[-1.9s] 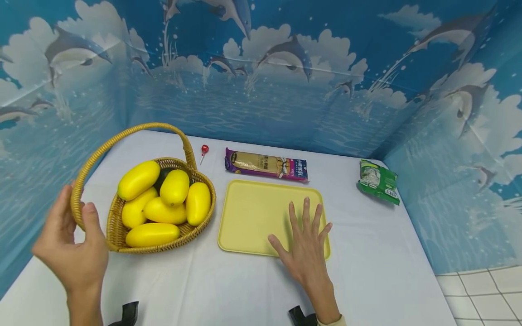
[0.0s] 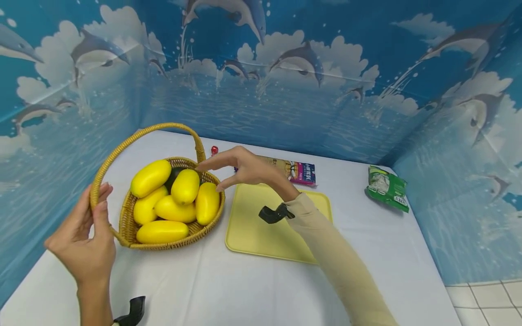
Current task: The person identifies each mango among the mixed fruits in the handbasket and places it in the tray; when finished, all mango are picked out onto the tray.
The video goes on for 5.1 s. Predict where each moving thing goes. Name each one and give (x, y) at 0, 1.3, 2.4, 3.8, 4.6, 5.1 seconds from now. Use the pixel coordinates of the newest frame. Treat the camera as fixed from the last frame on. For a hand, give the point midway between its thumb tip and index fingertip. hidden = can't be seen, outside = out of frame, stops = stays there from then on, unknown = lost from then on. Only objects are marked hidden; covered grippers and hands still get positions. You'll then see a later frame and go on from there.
yellow mango: (185, 187) (186, 186) (212, 191) (256, 187) stops
right hand: (216, 178) (190, 184) (214, 189) (255, 183) stops

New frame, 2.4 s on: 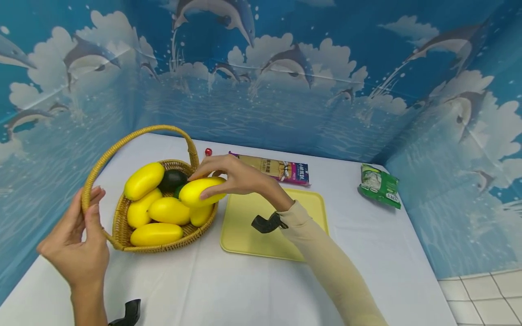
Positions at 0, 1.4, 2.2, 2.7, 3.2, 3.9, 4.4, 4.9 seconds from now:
yellow mango: (201, 191) (248, 187) (246, 187) (246, 188) (247, 189) (251, 191) stops
right hand: (204, 190) (248, 184) (247, 185) (246, 186) (248, 186) (248, 174) (230, 182) (201, 190)

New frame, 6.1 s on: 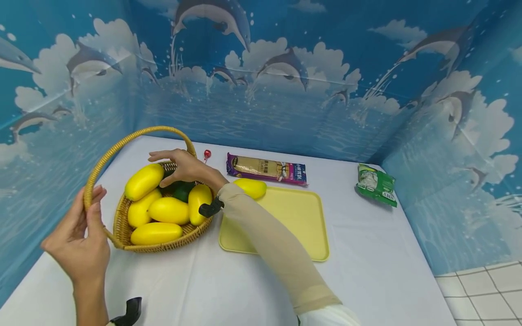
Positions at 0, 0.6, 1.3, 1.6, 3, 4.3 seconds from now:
yellow mango: (144, 182) (144, 182) (144, 184) (142, 186) (193, 193) (244, 206)
right hand: (162, 174) (162, 175) (160, 180) (159, 183) (210, 190) (260, 207)

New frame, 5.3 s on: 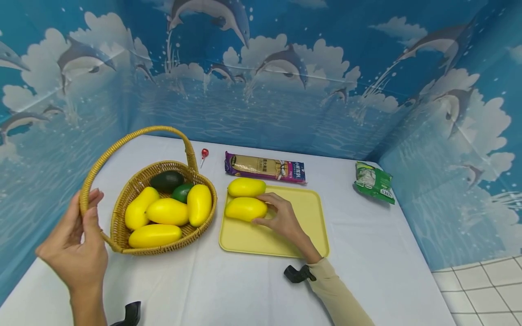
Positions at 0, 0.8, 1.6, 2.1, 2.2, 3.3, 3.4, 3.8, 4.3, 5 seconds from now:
yellow mango: (199, 205) (199, 205) (199, 205) (199, 205) (199, 205) (199, 205) (199, 205) (199, 205) (195, 214) (193, 217)
right hand: (262, 209) (264, 211) (264, 211) (264, 211) (268, 208) (224, 194) (218, 194) (204, 191) (200, 194) (199, 202)

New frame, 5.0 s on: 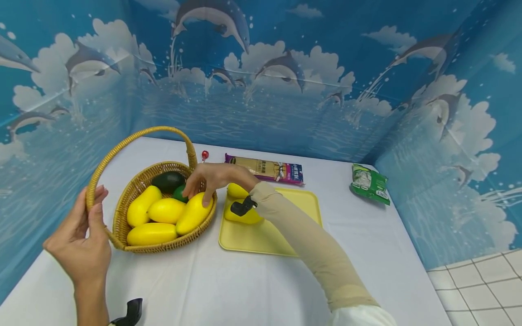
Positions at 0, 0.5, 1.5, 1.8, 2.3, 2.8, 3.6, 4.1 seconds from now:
yellow mango: (195, 213) (193, 207) (232, 215) (244, 224) (248, 231) (245, 235) stops
right hand: (200, 201) (205, 194) (251, 209) (263, 222) (265, 231) (262, 234) (266, 231) (266, 219)

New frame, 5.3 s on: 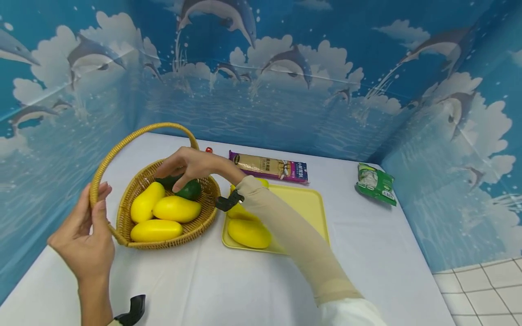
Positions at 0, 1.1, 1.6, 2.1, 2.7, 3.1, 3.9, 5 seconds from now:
yellow mango: (147, 202) (149, 203) (153, 206) (156, 200) (176, 196) (207, 194) (268, 189) (295, 193)
right hand: (173, 182) (163, 194) (168, 199) (170, 195) (193, 187) (226, 186) (289, 187) (313, 191)

